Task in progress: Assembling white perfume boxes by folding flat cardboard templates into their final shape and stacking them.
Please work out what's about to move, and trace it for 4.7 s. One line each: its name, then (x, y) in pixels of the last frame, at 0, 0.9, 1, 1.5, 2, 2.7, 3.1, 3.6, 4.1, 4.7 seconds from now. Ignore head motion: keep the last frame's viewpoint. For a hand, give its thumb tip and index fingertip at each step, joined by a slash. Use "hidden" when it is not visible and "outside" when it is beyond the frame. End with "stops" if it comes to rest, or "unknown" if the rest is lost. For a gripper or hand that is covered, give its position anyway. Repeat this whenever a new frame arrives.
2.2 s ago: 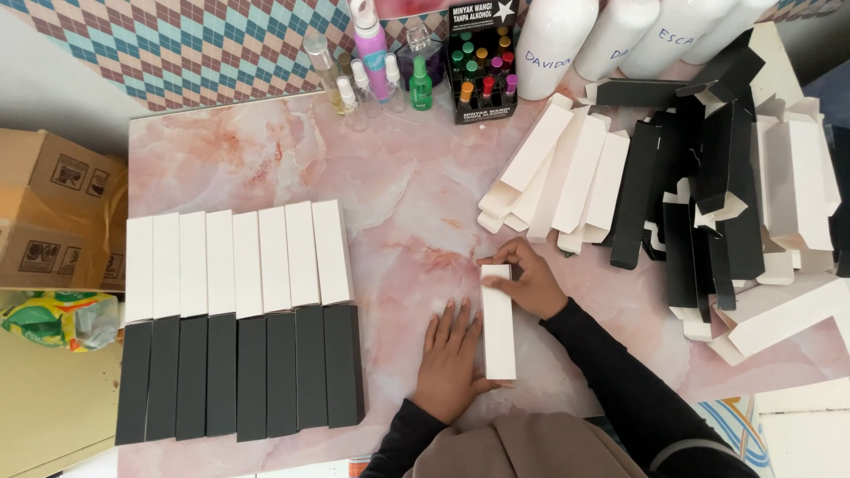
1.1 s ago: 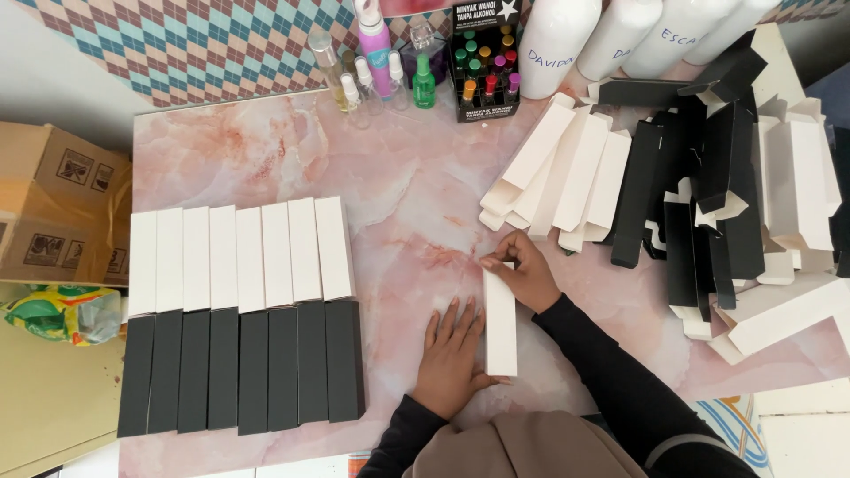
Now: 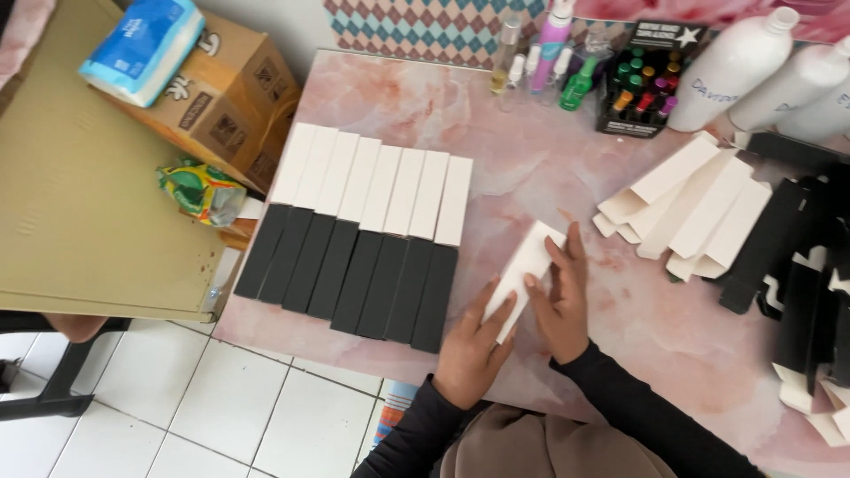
white perfume box: (523, 279) (293, 157) (289, 153) (291, 147) (288, 159) stops
white cardboard box template: (709, 210) (709, 210) (709, 210) (709, 210) (709, 210) (709, 210) (709, 210) (692, 208) (652, 266) (580, 320)
left hand: (511, 328)/(513, 296) (296, 195)/(279, 164) (292, 188)/(276, 158) (292, 182)/(276, 153) (411, 274)/(431, 234) (563, 339)/(588, 310) (627, 310)/(664, 278) (668, 257)/(694, 235) (708, 289)/(726, 280) (611, 291)/(602, 269)
right hand: (530, 279)/(548, 241) (273, 198)/(285, 163) (270, 192)/(281, 158) (271, 182)/(282, 150) (407, 272)/(397, 266) (556, 327)/(548, 333) (622, 301)/(615, 296) (688, 256)/(678, 248) (746, 299)/(757, 275) (638, 281)/(639, 269)

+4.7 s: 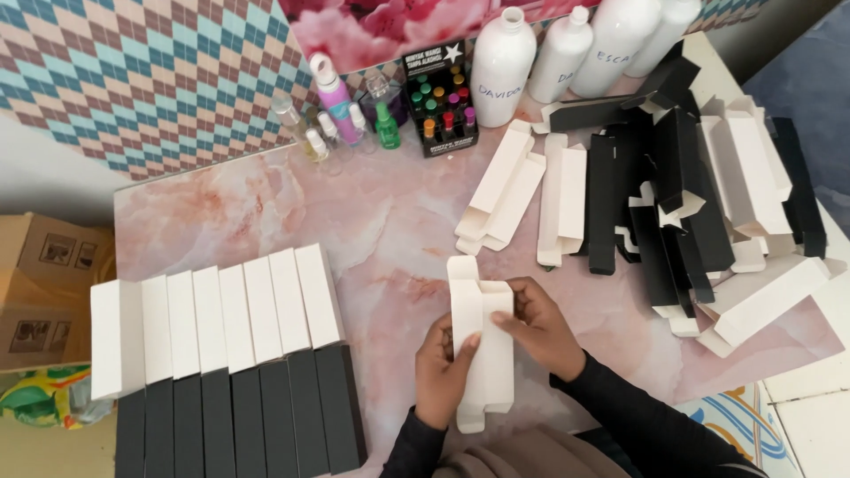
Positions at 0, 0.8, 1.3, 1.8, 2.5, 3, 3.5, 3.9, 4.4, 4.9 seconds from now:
white cardboard box template: (482, 348) (487, 358) (490, 367) (490, 369) (473, 303) (419, 309) (486, 339) (487, 344) (489, 359) (485, 362)
left hand: (475, 335)/(464, 310) (473, 338)/(433, 297) (472, 335)/(457, 323) (454, 328)/(453, 316) (445, 326)/(433, 304) (398, 320)/(401, 300) (464, 335)/(435, 293) (467, 339)/(436, 295) (456, 324)/(455, 312) (457, 322)/(452, 315)
right hand: (494, 314)/(494, 296) (471, 303)/(479, 311) (468, 309)/(475, 316) (467, 313)/(480, 317) (513, 258)/(520, 269) (474, 308)/(466, 296) (478, 306)/(481, 261) (484, 295)/(483, 291) (478, 310)/(476, 293) (474, 307)/(480, 313)

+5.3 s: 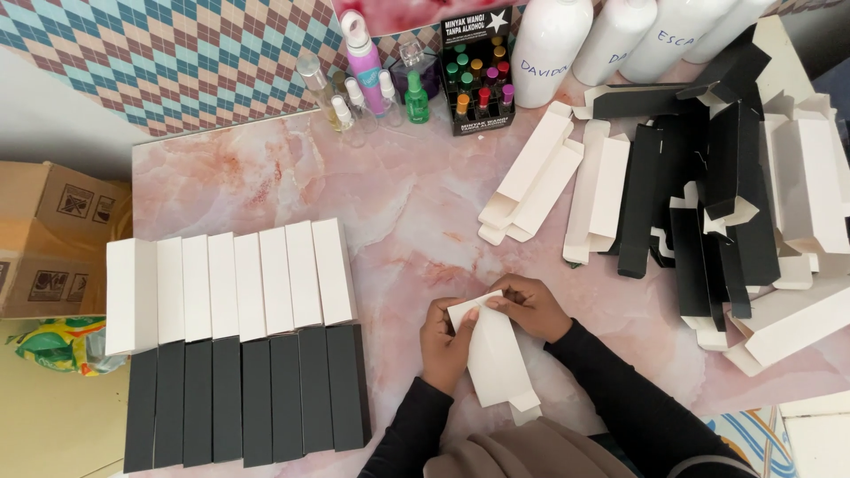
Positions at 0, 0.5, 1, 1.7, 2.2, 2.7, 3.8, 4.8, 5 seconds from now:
white cardboard box template: (491, 348) (489, 345) (491, 346) (491, 324) stops
left hand: (471, 312)/(462, 304) (467, 312)/(457, 305) (472, 311)/(459, 302) (487, 318)/(478, 285) (511, 360)/(476, 294) (508, 361)/(484, 296) (512, 359)/(470, 290) (518, 377)/(466, 287) (478, 331)/(457, 286)
right hand: (489, 300)/(487, 299) (491, 293)/(485, 299) (488, 294)/(486, 299) (489, 278)/(498, 266) (499, 328)/(509, 314) (498, 271)/(505, 268) (487, 300)/(498, 303) (496, 362)/(512, 363) (497, 366)/(514, 367)

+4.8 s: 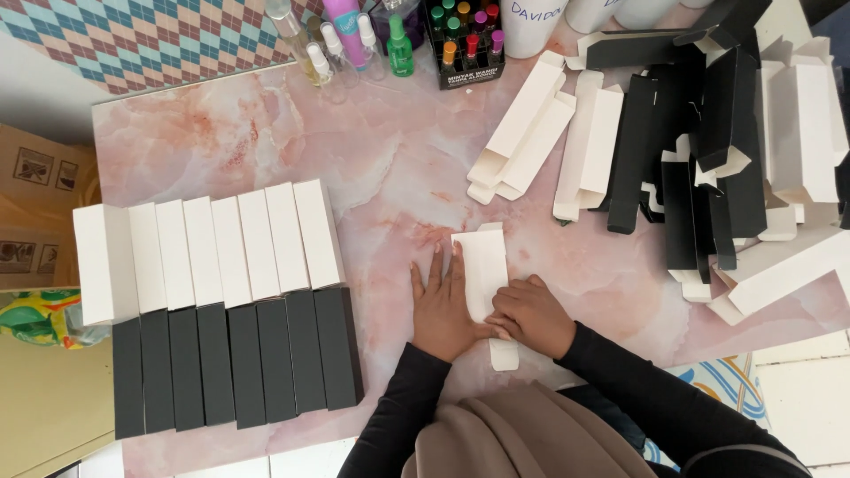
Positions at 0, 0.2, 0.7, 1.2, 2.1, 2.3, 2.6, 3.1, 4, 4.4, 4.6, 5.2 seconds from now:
white cardboard box template: (483, 284) (483, 287) (484, 289) (483, 285) (481, 284) (482, 285) (483, 289) (482, 286) (482, 288) (485, 288) (481, 289) (505, 329)
left hand: (511, 334)/(458, 246) (471, 290)/(449, 246) (464, 290)/(451, 247) (458, 283)/(445, 243) (457, 283)/(451, 248) (460, 288)/(465, 259) (473, 297)/(465, 259) (474, 295)/(467, 258) (484, 298)/(478, 263) (485, 302)/(472, 259) (485, 307)/(460, 258) (506, 336)/(463, 292)
right hand: (488, 320)/(505, 321) (489, 325)/(506, 325) (473, 271)/(482, 272) (472, 298)/(483, 297) (463, 339)/(477, 341) (474, 310)/(486, 314) (480, 241)/(494, 250) (489, 329)/(503, 334) (506, 304)/(521, 311) (513, 321)/(522, 321) (506, 301)/(502, 283) (497, 339)/(490, 291)

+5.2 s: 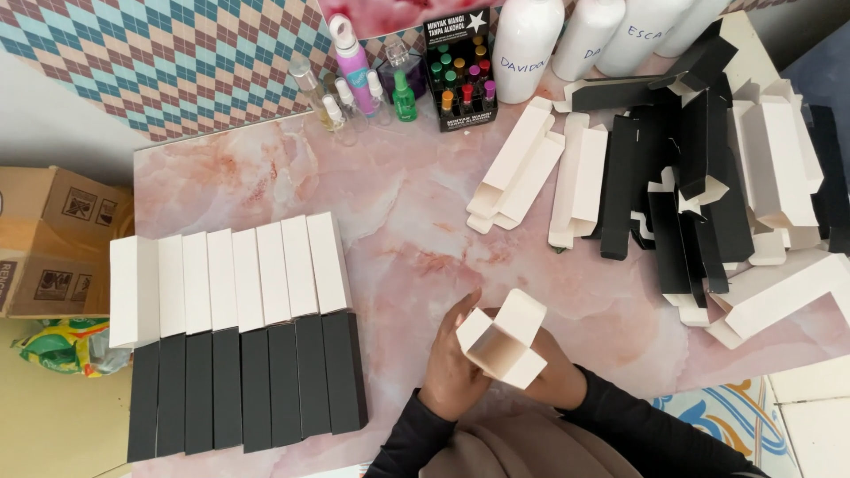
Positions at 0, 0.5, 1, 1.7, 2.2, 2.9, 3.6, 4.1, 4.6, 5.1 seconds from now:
white cardboard box template: (501, 345) (484, 308) (467, 303) (486, 313) (483, 315) (483, 317) (481, 319) (481, 317) (461, 307) (489, 296)
left hand: (502, 352)/(459, 308) (496, 341)/(485, 302) (440, 300)/(456, 269) (484, 339)/(456, 292) (472, 336)/(474, 312) (474, 336)/(465, 315) (473, 336)/(476, 331) (477, 336)/(481, 332) (435, 329)/(412, 325) (452, 330)/(428, 308)
right hand: (494, 356)/(487, 311) (506, 329)/(503, 292) (475, 352)/(483, 297) (480, 338)/(479, 281) (494, 337)/(491, 315) (500, 336)/(506, 322) (500, 339)/(494, 332) (499, 342)/(486, 334) (490, 371)/(494, 353) (491, 325)/(491, 297)

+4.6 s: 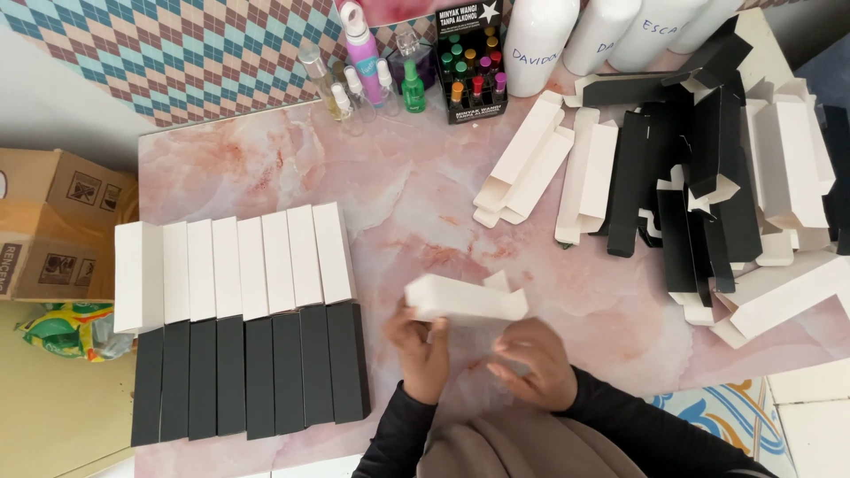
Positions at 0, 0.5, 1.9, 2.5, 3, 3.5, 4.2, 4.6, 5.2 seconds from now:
white cardboard box template: (465, 300) (493, 290) (482, 323) (483, 324) (483, 320) (482, 313) (471, 330) stops
left hand: (439, 322)/(416, 317) (455, 323)/(432, 301) (478, 340)/(462, 325) (480, 341)/(478, 336) (480, 341)/(484, 334) (484, 372)/(441, 298) (473, 328)/(452, 293) (481, 336)/(463, 305) (481, 338)/(459, 315)
right hand: (493, 364)/(498, 347) (496, 319)/(496, 291) (503, 338)/(500, 336) (501, 346)/(492, 338) (501, 341)/(492, 336) (491, 282)/(494, 238) (484, 303)/(481, 291) (493, 304)/(484, 305) (489, 308)/(480, 310)

